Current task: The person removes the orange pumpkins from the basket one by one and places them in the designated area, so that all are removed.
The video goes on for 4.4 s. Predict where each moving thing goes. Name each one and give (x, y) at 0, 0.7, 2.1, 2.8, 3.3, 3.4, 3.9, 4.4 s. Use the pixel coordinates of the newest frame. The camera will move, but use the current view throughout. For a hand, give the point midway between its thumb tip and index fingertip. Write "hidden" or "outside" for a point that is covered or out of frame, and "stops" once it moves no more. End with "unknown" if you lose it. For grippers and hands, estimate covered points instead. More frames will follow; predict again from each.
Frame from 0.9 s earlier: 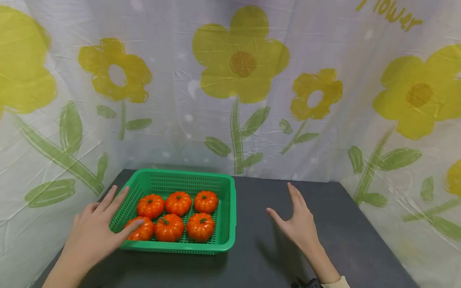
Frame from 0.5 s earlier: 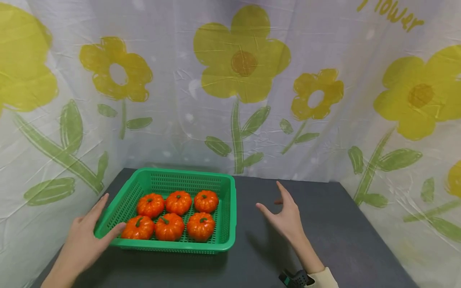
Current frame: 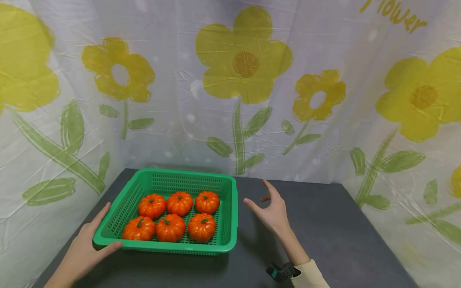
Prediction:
small orange pumpkin: (207, 202) (207, 202) (207, 202) (205, 201) (204, 197) stops
right hand: (251, 189) (221, 176) (200, 188) (200, 206) (199, 199) (198, 195) (198, 193) (202, 191)

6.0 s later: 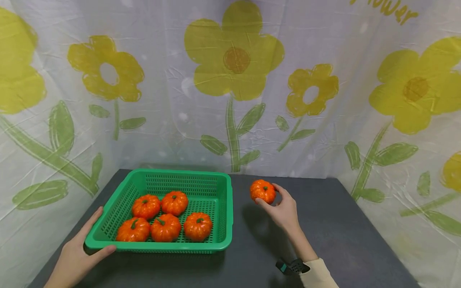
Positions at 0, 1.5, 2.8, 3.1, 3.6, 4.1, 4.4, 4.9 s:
small orange pumpkin: (262, 192) (328, 202) (324, 203) stops
right hand: (260, 191) (324, 201) (322, 202) (322, 201) (324, 195) (314, 184) (298, 181) (259, 187)

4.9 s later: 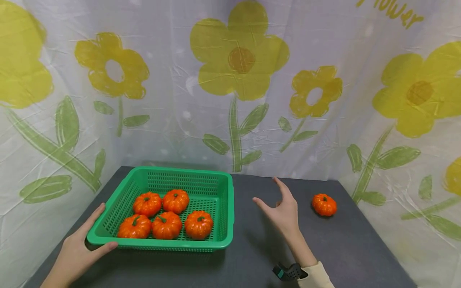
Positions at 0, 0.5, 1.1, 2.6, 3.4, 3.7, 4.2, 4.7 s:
right hand: (260, 187) (231, 197) (207, 188) (171, 182) (174, 199) (174, 199) (175, 195) (173, 194)

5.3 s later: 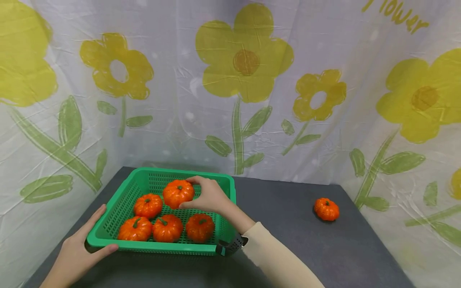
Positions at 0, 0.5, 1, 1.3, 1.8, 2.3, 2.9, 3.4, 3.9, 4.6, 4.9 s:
small orange pumpkin: (179, 194) (191, 194) (203, 200) (206, 202) (216, 203) (224, 198) (240, 190) (256, 191) (282, 196) (301, 206) (301, 206)
right hand: (178, 192) (190, 192) (202, 199) (207, 201) (216, 202) (224, 198) (240, 191) (255, 192) (281, 197) (298, 205) (299, 207)

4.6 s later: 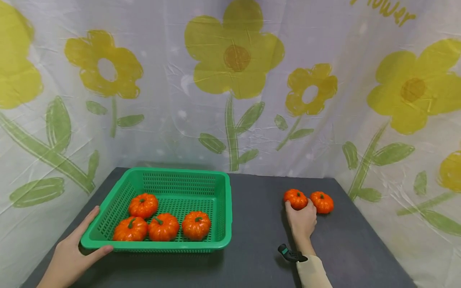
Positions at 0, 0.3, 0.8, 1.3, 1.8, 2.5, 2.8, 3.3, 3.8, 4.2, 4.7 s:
right hand: (293, 200) (294, 201) (295, 201) (295, 200) (296, 197) (300, 193) (294, 188) (266, 183) (239, 177) (224, 171) (202, 163)

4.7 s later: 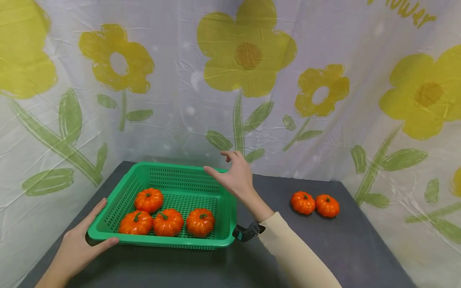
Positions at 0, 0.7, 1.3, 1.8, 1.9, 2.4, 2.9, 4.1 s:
small orange pumpkin: (149, 201) (149, 201) (149, 201) (149, 201) (149, 201) (149, 200) (149, 199) (151, 186)
right hand: (208, 160) (184, 158) (168, 173) (156, 178) (153, 181) (150, 198) (149, 197) (152, 185)

